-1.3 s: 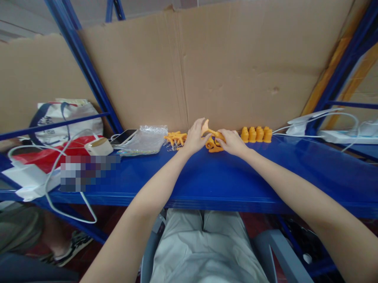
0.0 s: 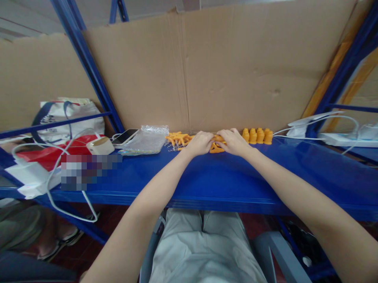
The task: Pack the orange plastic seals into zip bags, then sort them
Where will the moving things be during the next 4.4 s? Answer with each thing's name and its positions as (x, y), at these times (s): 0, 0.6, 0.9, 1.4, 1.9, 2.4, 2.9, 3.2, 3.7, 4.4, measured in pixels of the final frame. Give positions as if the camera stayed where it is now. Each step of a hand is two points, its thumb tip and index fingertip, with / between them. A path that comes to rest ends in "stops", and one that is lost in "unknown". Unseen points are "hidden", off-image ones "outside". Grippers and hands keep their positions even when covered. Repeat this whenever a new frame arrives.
orange plastic T-shaped handle: hidden hidden hidden hidden hidden hidden hidden hidden (196, 130) (189, 135)
left hand: (211, 141)/(212, 143) (211, 140)/(213, 141) (211, 140)/(212, 141) (211, 141)/(211, 143) (210, 143)/(210, 143) (211, 142)/(211, 143) (212, 142)/(212, 142) (208, 139)/(208, 140) (193, 134)/(197, 134) (190, 144)/(193, 141)
right hand: (217, 141)/(214, 137) (218, 138)/(215, 137) (218, 139)/(215, 137) (219, 139)/(216, 139) (217, 142)/(216, 139) (219, 140)/(217, 137) (220, 140)/(218, 138) (229, 137)/(226, 134) unknown

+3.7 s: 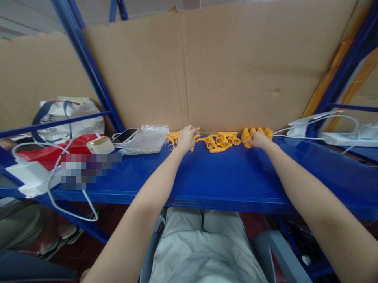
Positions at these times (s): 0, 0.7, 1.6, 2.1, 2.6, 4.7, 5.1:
orange plastic T-shaped handle: (196, 130) (189, 135) (189, 133) (189, 133) hidden hidden hidden
orange plastic T-shaped handle: (200, 140) (200, 140) (200, 143) (208, 132) (211, 135) (195, 136) (195, 135)
orange plastic bell-shaped sleeve: (210, 144) (210, 144) (211, 145) (218, 134) (219, 136) hidden hidden
left hand: (193, 133)/(197, 133) (190, 144)/(193, 140) (199, 142)/(199, 138) (199, 141)/(198, 135) (209, 137)/(212, 135) (192, 142)/(194, 143) (190, 142)/(194, 143)

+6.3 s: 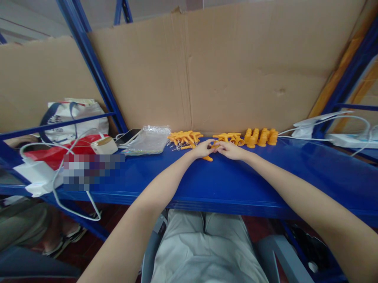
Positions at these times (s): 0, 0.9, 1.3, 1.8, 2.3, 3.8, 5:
orange plastic T-shaped handle: (207, 157) hidden hidden hidden hidden (201, 147) (201, 134)
orange plastic bell-shaped sleeve: (215, 146) (220, 140) (220, 141) (218, 138) (217, 140) (213, 143) (257, 126)
left hand: (214, 149)/(217, 141) (214, 142)/(215, 142) (214, 143)/(216, 143) (213, 140)/(216, 141) (212, 141)/(213, 146) (209, 139)/(212, 143) (202, 136)/(204, 136)
right hand: (217, 149)/(211, 149) (218, 143)/(215, 138) (220, 142)/(217, 139) (219, 139)/(216, 138) (219, 141)/(215, 141) (214, 143)/(212, 140) (251, 127)/(257, 127)

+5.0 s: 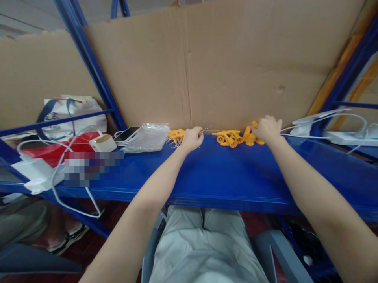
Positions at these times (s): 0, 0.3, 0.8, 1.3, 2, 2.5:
orange plastic bell-shaped sleeve: (256, 124) (271, 139) stops
orange plastic T-shaped handle: hidden hidden (217, 134) (217, 134) (217, 134) (201, 127)
orange plastic bell-shaped sleeve: (233, 143) (233, 143) (233, 143) (233, 143) (224, 138) (217, 134)
left hand: (201, 134)/(203, 134) (197, 133)/(202, 132) (197, 141)/(202, 139) (199, 144)/(203, 139) (200, 141)/(204, 136) (210, 136)/(214, 134)
right hand: (250, 125)/(256, 124) (267, 134)/(273, 132) unknown

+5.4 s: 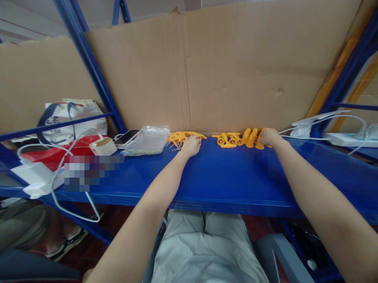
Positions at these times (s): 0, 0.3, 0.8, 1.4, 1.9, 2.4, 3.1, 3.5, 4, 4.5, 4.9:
orange plastic T-shaped handle: (216, 137) (216, 137) (216, 137) (215, 140) (211, 126) (209, 135) hidden hidden hidden hidden hidden
left hand: (199, 143)/(200, 145) (200, 144)/(200, 145) (202, 146)/(202, 139) (202, 146)/(202, 144) (204, 140)/(208, 129) (207, 138)/(211, 138) (212, 141)/(214, 143) (213, 141)/(214, 142) (212, 143)/(213, 145) (212, 141)/(215, 142) (212, 143)/(213, 145)
right hand: (261, 140)/(258, 139) (256, 134)/(255, 132) (218, 148)/(214, 140) (219, 147)/(219, 142) (223, 139)/(219, 131) (220, 141)/(213, 136) (218, 140)/(216, 139) (217, 141)/(215, 138) (217, 142)/(216, 141) (218, 139)/(215, 138) (217, 143)/(215, 141)

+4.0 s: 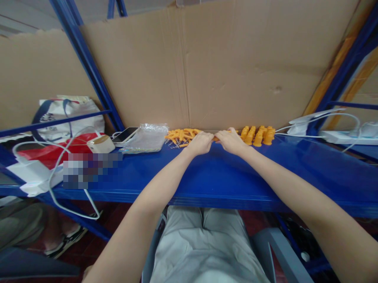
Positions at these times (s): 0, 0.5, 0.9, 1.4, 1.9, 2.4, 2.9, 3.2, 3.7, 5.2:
orange plastic T-shaped handle: hidden hidden hidden hidden hidden hidden (209, 137) (208, 137) (209, 139) (201, 133)
left hand: (210, 141)/(211, 142) (211, 139)/(214, 140) (210, 141)/(211, 143) (211, 140)/(211, 142) (211, 141)/(211, 142) (211, 141)/(211, 143) (213, 137)/(214, 139) (213, 137)/(214, 140) (212, 139)/(210, 143) (198, 136)/(202, 134)

